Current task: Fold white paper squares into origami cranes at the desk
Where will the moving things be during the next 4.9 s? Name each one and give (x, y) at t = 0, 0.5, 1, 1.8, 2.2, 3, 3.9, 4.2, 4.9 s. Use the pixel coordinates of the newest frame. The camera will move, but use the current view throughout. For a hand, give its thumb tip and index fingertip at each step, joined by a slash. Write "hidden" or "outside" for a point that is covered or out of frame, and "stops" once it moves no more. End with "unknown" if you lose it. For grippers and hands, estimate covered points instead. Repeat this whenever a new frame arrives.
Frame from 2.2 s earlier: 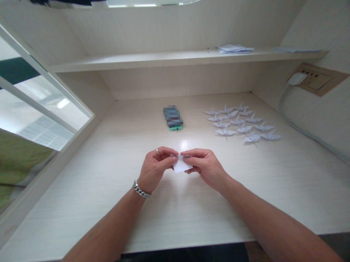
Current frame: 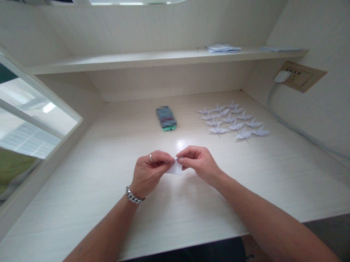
left hand: (174, 163)/(174, 163) (173, 165)/(174, 165) (174, 167)/(174, 167) (173, 167)/(171, 168) (173, 165)/(170, 168) (176, 162)/(174, 160) (175, 164)/(176, 163) (176, 167)/(176, 166) (178, 167)/(178, 167)
right hand: (177, 161)/(177, 158) (178, 162)/(177, 158) (178, 162)/(177, 159) (179, 164)/(178, 159) (179, 164)/(177, 159) (177, 161)/(177, 158) (179, 160)/(177, 158) (180, 162)/(178, 159) (177, 162)/(177, 167)

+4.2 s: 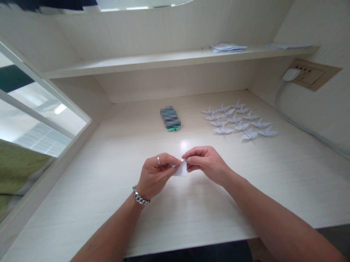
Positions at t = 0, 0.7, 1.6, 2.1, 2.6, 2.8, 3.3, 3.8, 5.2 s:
left hand: (180, 166)/(181, 166) (182, 167)/(183, 166) (178, 163)/(179, 156) (182, 162)/(182, 162) (180, 162)/(181, 158) (181, 162)/(181, 157) (181, 161)/(180, 159) (181, 161)/(180, 155) (181, 160)/(179, 164)
right hand: (185, 161)/(182, 159) (181, 162)/(182, 167) (184, 160)/(182, 161) (182, 161)/(180, 162) (183, 161)/(182, 163) (183, 160)/(182, 164) (182, 162)/(180, 166) (182, 162)/(180, 164) (184, 160)/(182, 155)

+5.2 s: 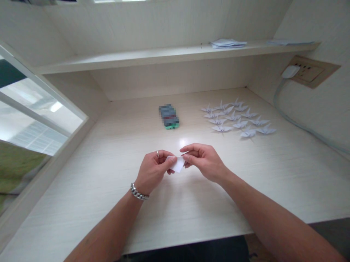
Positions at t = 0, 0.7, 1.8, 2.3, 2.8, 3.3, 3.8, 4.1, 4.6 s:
left hand: (179, 158)/(177, 162) (180, 159)/(177, 164) (181, 160)/(176, 169) (180, 160)/(179, 165) (178, 159)/(177, 163) (179, 161)/(178, 166) (177, 159)/(175, 163) (176, 158)/(174, 162) (180, 163)/(179, 168)
right hand: (182, 158)/(180, 153) (183, 156)/(185, 165) (178, 161)/(181, 167) (179, 160)/(183, 164) (183, 156)/(184, 162) (180, 161)/(183, 167) (181, 161)/(182, 166) (183, 158)/(184, 164) (184, 165)/(183, 170)

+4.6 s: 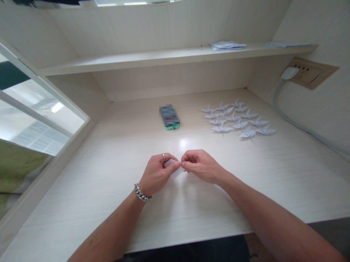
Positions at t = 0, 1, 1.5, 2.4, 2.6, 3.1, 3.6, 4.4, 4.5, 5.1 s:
folded white origami paper: (174, 166) (174, 163) (183, 174) (187, 165) (183, 155) (181, 158) (183, 162) (181, 167) stops
left hand: (181, 163)/(180, 168) (177, 157)/(176, 159) (181, 165)/(181, 172) (184, 162)/(183, 166) (180, 157)/(178, 160) (180, 158)/(175, 157) (181, 163)/(179, 161) (176, 164)/(175, 163) stops
right hand: (184, 165)/(184, 170) (181, 158)/(182, 162) (183, 162)/(184, 167) (183, 154)/(184, 159) (179, 161)/(181, 163) (180, 162)/(180, 164) (181, 161)/(181, 163) (180, 163)/(177, 159) stops

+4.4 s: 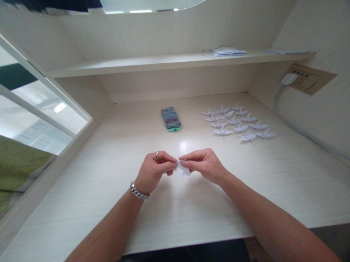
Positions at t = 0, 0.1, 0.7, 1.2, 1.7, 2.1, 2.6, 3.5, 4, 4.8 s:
folded white origami paper: (182, 168) (183, 168) (182, 167) (183, 172) (184, 169) (184, 168) (183, 168) (181, 167) (181, 169) (181, 159)
left hand: (177, 165)/(176, 164) (178, 166)/(177, 164) (179, 164)/(177, 162) (178, 169)/(179, 168) (179, 167)/(180, 162) (177, 163)/(180, 157) (182, 163)/(179, 156) (180, 159)/(175, 152) (180, 160)/(176, 154) (185, 163)/(182, 169)
right hand: (181, 165)/(178, 160) (182, 164)/(179, 161) (181, 164)/(177, 161) (183, 159)/(180, 166) (182, 165)/(180, 166) (181, 164)/(180, 164) (179, 164)/(178, 164) (180, 163)/(180, 164) (178, 166)/(180, 165) (181, 158)/(184, 153)

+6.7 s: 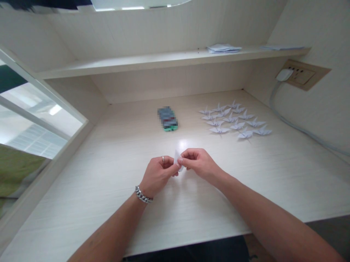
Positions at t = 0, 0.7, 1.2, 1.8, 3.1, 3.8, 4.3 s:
folded white origami paper: (178, 160) (179, 168) (177, 167) (176, 167) (175, 167) (173, 159) (180, 160)
left hand: (183, 164)/(179, 173) (179, 160)/(177, 165) (178, 159)/(176, 165) (177, 158)/(175, 162) (175, 157)/(173, 162) (170, 151)/(168, 154) (179, 159)/(178, 165)
right hand: (179, 161)/(180, 164) (177, 164)/(185, 171) (179, 161)/(181, 167) (178, 163)/(182, 170) (183, 165)/(184, 169) (176, 158)/(177, 161) (179, 158)/(182, 164)

